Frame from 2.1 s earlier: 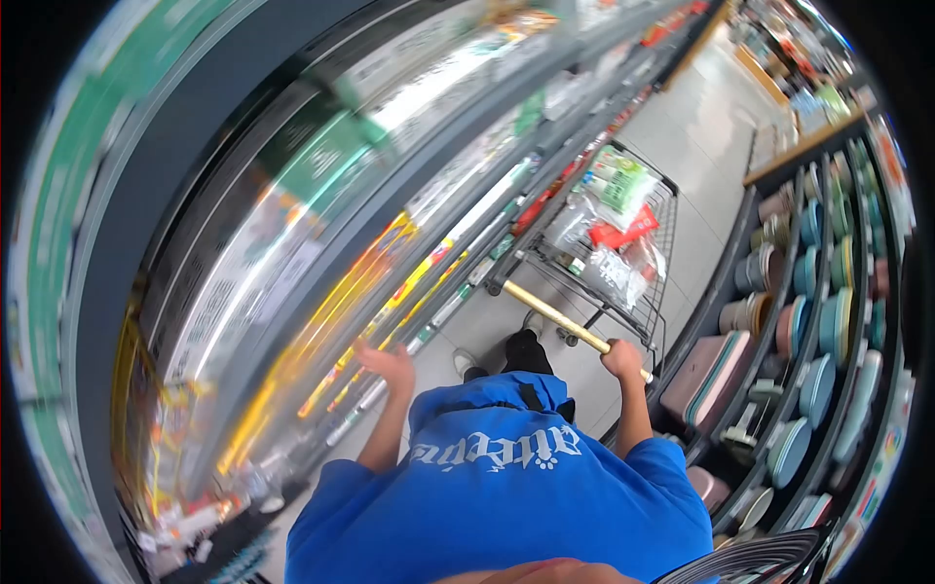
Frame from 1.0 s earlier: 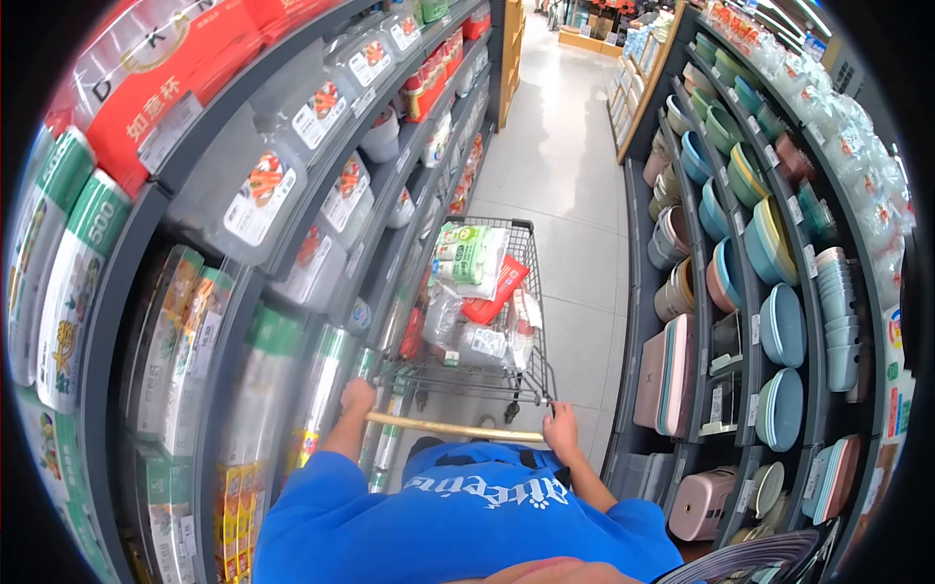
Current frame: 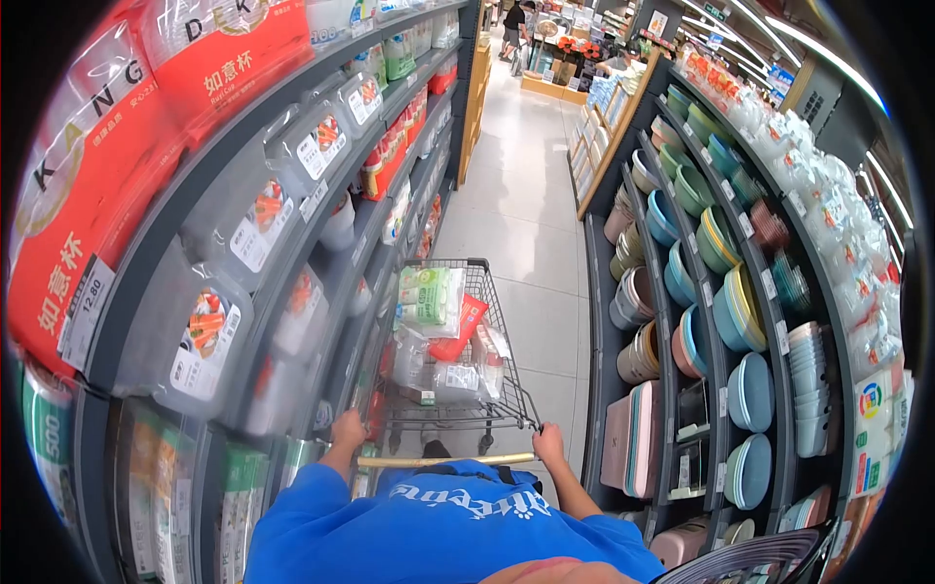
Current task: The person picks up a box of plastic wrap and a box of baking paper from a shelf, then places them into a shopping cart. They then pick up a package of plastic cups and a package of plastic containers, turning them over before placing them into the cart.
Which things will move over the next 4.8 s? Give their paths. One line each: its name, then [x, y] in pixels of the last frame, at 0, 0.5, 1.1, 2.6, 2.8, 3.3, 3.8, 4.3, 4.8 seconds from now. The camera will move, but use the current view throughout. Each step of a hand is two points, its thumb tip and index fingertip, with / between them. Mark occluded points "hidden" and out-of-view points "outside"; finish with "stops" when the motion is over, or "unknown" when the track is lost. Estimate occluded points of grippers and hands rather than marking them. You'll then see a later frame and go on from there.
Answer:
metal shopping cart: [446, 355] [447, 322] [454, 294] [481, 206] [482, 200] [485, 184] [486, 164] [487, 149] [490, 140]
left hand: [370, 435]/[355, 418] [369, 392]/[357, 379] [379, 361]/[368, 350] [411, 252]/[400, 246] [411, 247]/[401, 239] [422, 228]/[412, 221] [434, 202]/[425, 196] [440, 179]/[433, 175] [447, 167]/[439, 164]
right hand: [536, 434]/[542, 429] [528, 408]/[539, 408] [540, 379]/[544, 384] [541, 261]/[547, 267] [543, 252]/[549, 255] [546, 231]/[552, 235] [549, 204]/[553, 208] [548, 186]/[553, 190] [550, 172]/[554, 176]

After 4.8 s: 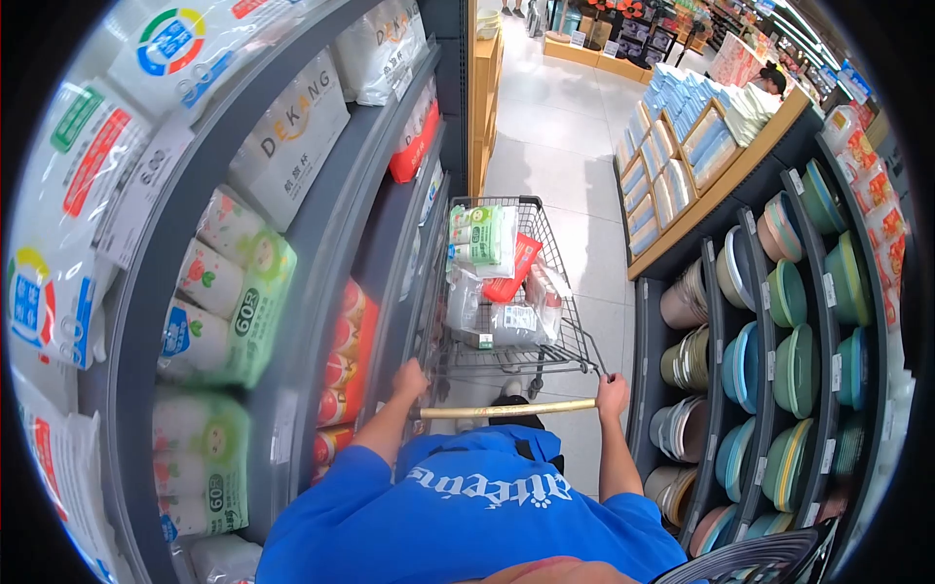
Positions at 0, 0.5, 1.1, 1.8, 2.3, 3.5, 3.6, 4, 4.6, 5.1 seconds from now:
metal shopping cart: [504, 296] [512, 266] [515, 261] stops
red DEKANG package of plastic cups: [413, 134] [413, 134] [413, 134] [412, 129] [406, 133] [487, 226] [497, 258] [531, 243] [554, 313] [403, 278]
left hand: [429, 383]/[416, 370] [433, 353]/[421, 342] [436, 326]/[433, 313] [402, 141]/[367, 139] [407, 146]/[381, 146] [460, 229]/[446, 227] [472, 254]/[469, 255] [497, 250]/[498, 246] [511, 284]/[525, 287] [471, 252]/[489, 255]
right hand: [606, 377]/[612, 380] [601, 350]/[609, 353] [599, 345]/[606, 345] [611, 336]/[614, 338] stops

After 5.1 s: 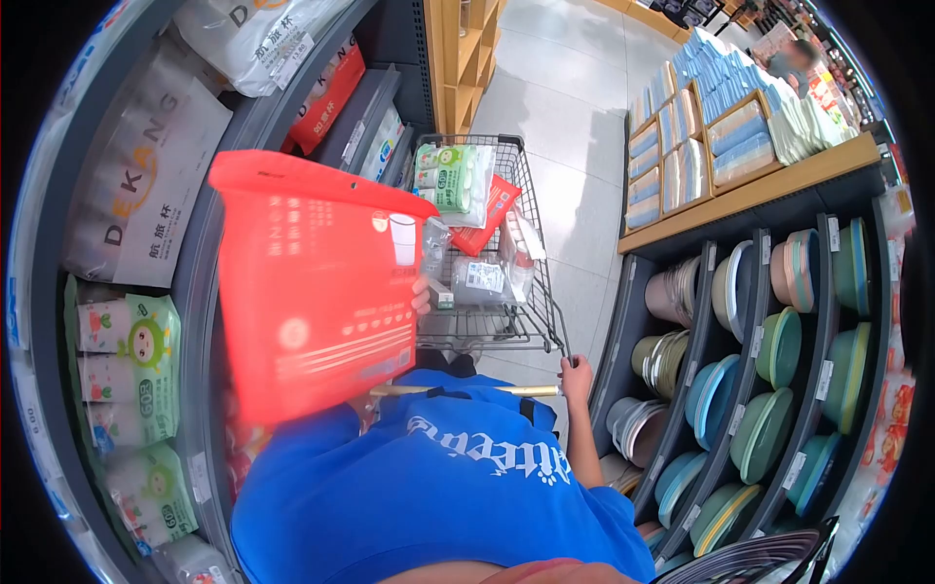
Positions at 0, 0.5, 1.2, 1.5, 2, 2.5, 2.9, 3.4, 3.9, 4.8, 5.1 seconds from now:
metal shopping cart: [475, 253] [473, 254] [472, 254] [474, 255] [476, 257] [470, 263] [466, 267] [456, 287] [470, 310] [470, 388] [482, 412]
red DEKANG package of plastic cups: [321, 285] [448, 273] [446, 259] [448, 261] [449, 260] [447, 262] [447, 273] stops
left hand: [393, 266]/[419, 266] [414, 276]/[418, 278] [419, 307]/[409, 303] [430, 318]/[425, 314] [431, 317]/[425, 313] [439, 312]/[437, 308] [511, 562]/[521, 567] outside [390, 431]/[388, 428] [390, 419]/[387, 411] [408, 459]/[403, 451]
right hand: [564, 359]/[569, 362] [563, 360]/[567, 362] [561, 360]/[565, 362] [561, 360]/[564, 362] [565, 357]/[567, 361] [562, 362]/[569, 361] [564, 367]/[569, 362] [553, 383]/[556, 383] [538, 420]/[542, 422] [520, 474]/[524, 473] [538, 495]/[542, 490]

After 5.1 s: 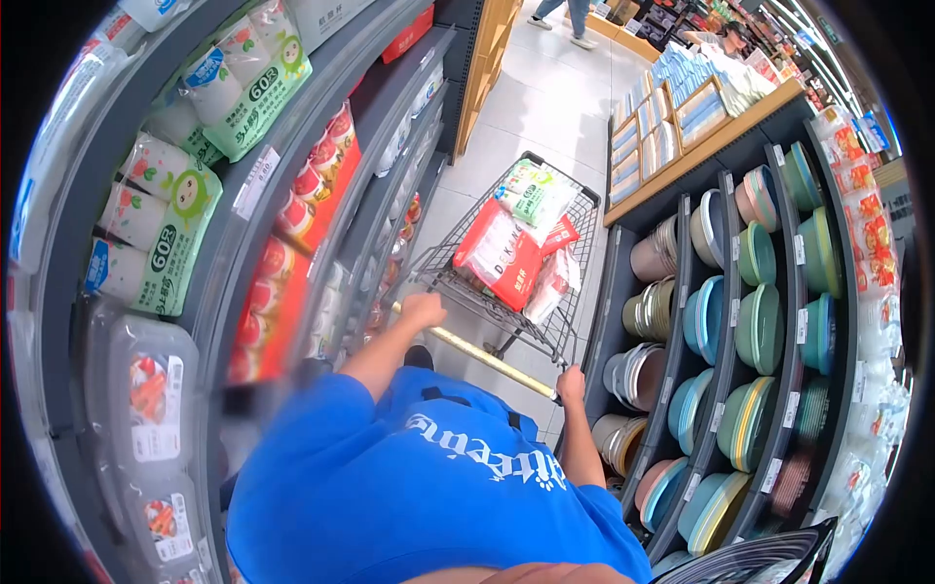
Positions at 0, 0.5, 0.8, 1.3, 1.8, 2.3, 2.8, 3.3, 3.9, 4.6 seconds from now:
metal shopping cart: [514, 263] [507, 287] [497, 302] [459, 337] [422, 381] [395, 423] [396, 435] [408, 427] [417, 412] [411, 426]
red DEKANG package of plastic cups: [500, 254] [500, 254] [500, 254] [500, 254] [500, 254] [394, 402] [419, 410] [436, 380] stops
clear package of round plastic containers: hidden hidden hidden hidden hidden hidden hidden [424, 423] [424, 411] [354, 483]
left hand: [440, 312]/[432, 310] [445, 363]/[433, 353] [436, 387]/[425, 382] [394, 434]/[386, 425] [371, 493]/[364, 487] [348, 520]/[345, 519] [347, 524]/[345, 524] [365, 519]/[362, 523] [377, 519]/[373, 522] [358, 498]/[363, 473]
right hand: [568, 375]/[570, 373] [578, 393]/[579, 390] [574, 407]/[575, 404] [538, 440]/[541, 436] [505, 480]/[512, 467] [388, 462]/[386, 454] [376, 438]/[385, 421] [414, 426]/[420, 412] [420, 424]/[422, 424] [372, 513]/[373, 512]

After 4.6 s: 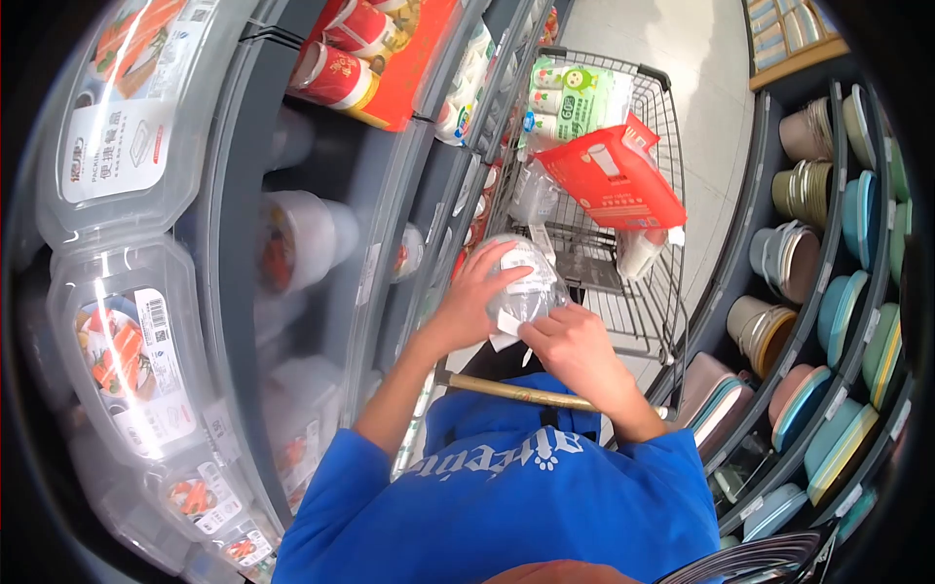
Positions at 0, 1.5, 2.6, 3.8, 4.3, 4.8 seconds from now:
metal shopping cart: [581, 223] [581, 223] [581, 223] [581, 223] [596, 227] [607, 188]
clear package of round plastic containers: [517, 285] [494, 216] [426, 188] [433, 179] stops
left hand: [510, 320]/[531, 269] [455, 226]/[456, 215] [412, 206]/[415, 207] [457, 317]/[436, 285] [455, 318]/[455, 304] [458, 269]/[458, 262]
right hand: [539, 341]/[542, 339] [538, 267]/[554, 230] [420, 207]/[444, 154] [697, 378]/[712, 370] [674, 387]/[684, 386] [686, 345]/[690, 344]

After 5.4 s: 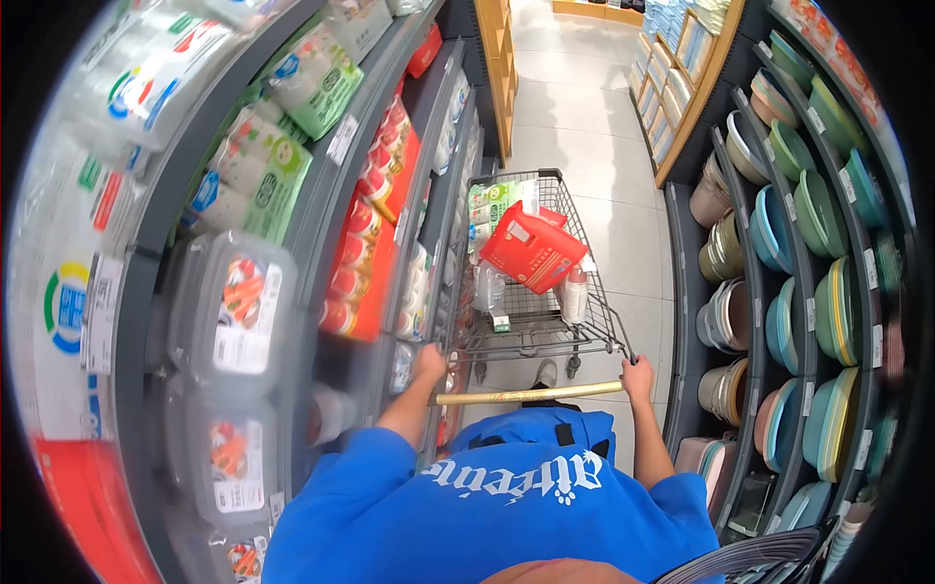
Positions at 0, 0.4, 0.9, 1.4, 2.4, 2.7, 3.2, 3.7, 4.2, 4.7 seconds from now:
metal shopping cart: [529, 277] [526, 249] [527, 222] [527, 199] [526, 163] [522, 154] [524, 143] stops
left hand: [437, 356]/[437, 353] [435, 322]/[436, 322] [437, 287]/[435, 289] [446, 258]/[443, 260] [457, 215]/[457, 217] [461, 201]/[463, 202] [462, 186]/[464, 185] [468, 169]/[448, 166] [436, 152]/[438, 166] [435, 158]/[438, 172]
right hand: [626, 361]/[632, 363] [618, 325]/[625, 328] [613, 286]/[617, 291] [611, 253]/[615, 259] [614, 202]/[616, 211] [614, 186]/[616, 194] [615, 179]/[618, 184] stops

